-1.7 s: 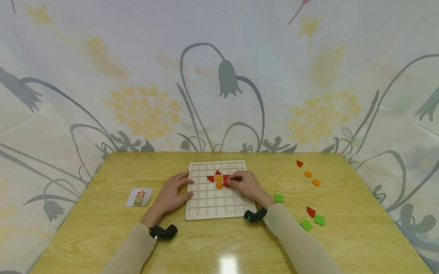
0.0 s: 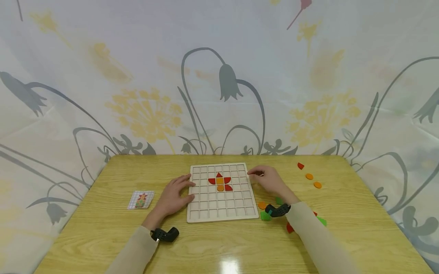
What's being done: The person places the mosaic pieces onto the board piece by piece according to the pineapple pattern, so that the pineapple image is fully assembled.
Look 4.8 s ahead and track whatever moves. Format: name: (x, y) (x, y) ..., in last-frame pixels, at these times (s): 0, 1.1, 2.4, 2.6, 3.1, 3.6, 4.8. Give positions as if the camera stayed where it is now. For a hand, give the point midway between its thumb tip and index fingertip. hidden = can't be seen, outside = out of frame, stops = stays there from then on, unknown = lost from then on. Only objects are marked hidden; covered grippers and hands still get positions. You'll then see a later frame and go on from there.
red quarter-circle piece: (300, 166) (300, 166) (263, 166) (244, 171) (215, 181) (211, 187) (212, 189)
right hand: (251, 174) (299, 166) (261, 165) (246, 170) (217, 180) stops

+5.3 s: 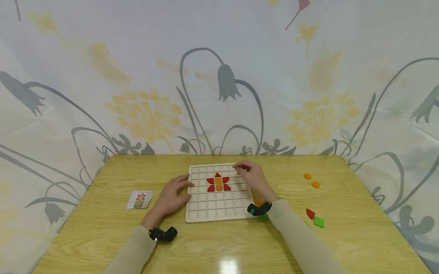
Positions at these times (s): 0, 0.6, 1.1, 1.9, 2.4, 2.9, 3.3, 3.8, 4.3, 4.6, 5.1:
green square piece: (278, 200) (278, 200) (278, 200) (277, 202) (276, 199) (269, 188) (247, 188) (224, 193) (221, 194) stops
right hand: (237, 167) (274, 180) (277, 194) (278, 201) (274, 198) (267, 188) (248, 188) (226, 193) (223, 194) stops

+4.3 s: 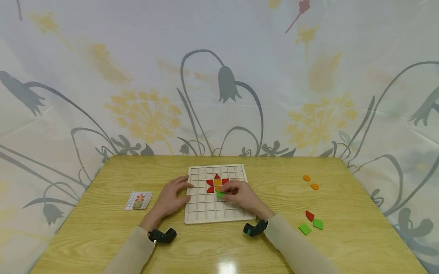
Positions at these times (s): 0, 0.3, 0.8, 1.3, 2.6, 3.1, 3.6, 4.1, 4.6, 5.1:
right hand: (223, 195) (222, 197) (222, 198) (221, 198) (281, 178) (313, 181) stops

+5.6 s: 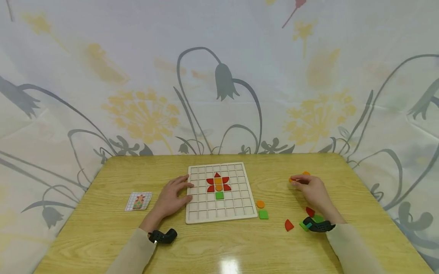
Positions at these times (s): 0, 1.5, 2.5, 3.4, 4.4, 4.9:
orange round piece: (292, 180) (228, 193) stops
orange round piece: (260, 204) (260, 204) (260, 204) (260, 203) (259, 187) (242, 189)
right hand: (292, 179) (229, 196) (252, 185) (260, 201) (259, 186) (243, 190)

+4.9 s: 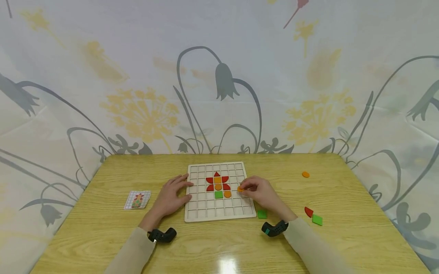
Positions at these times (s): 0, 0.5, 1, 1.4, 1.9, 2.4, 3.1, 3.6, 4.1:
orange round piece: (241, 189) (216, 195) (210, 198) stops
right hand: (242, 190) (219, 195) (213, 198) (213, 197) (213, 196) (212, 196) (224, 183) (281, 171) (306, 171)

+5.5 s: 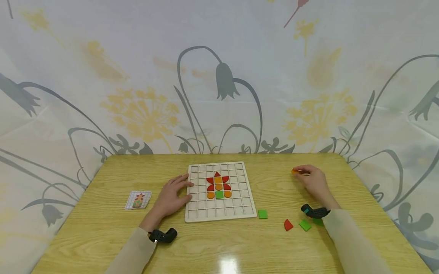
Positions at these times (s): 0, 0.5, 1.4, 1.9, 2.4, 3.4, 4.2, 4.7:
orange round piece: (295, 172) (265, 182) (219, 202) stops
green square piece: (263, 215) (263, 215) (263, 215) (263, 215) (263, 215) (262, 214) (264, 204) (256, 198)
right hand: (295, 171) (264, 182) (220, 203) (220, 205) (222, 203) (260, 209) (263, 204) (255, 197)

